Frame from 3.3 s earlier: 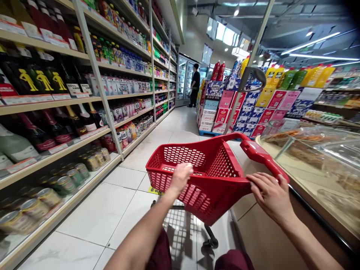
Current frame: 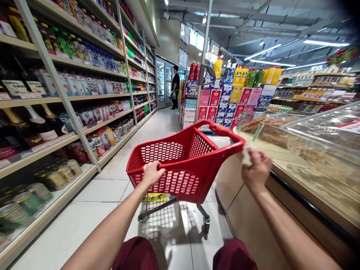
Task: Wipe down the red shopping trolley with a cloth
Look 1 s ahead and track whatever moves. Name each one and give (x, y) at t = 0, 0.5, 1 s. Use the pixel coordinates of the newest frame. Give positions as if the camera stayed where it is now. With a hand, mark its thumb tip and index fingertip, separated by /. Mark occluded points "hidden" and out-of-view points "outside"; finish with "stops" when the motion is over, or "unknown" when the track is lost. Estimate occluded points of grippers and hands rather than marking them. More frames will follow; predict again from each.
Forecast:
red shopping trolley: (177, 165) (179, 174) (178, 179)
off-white cloth: (246, 156) (241, 163) (206, 194)
left hand: (162, 170)/(161, 170) (159, 175)/(158, 177) (151, 188)/(159, 178)
right hand: (238, 163)/(239, 154) (235, 178)/(232, 169) (214, 196)/(207, 189)

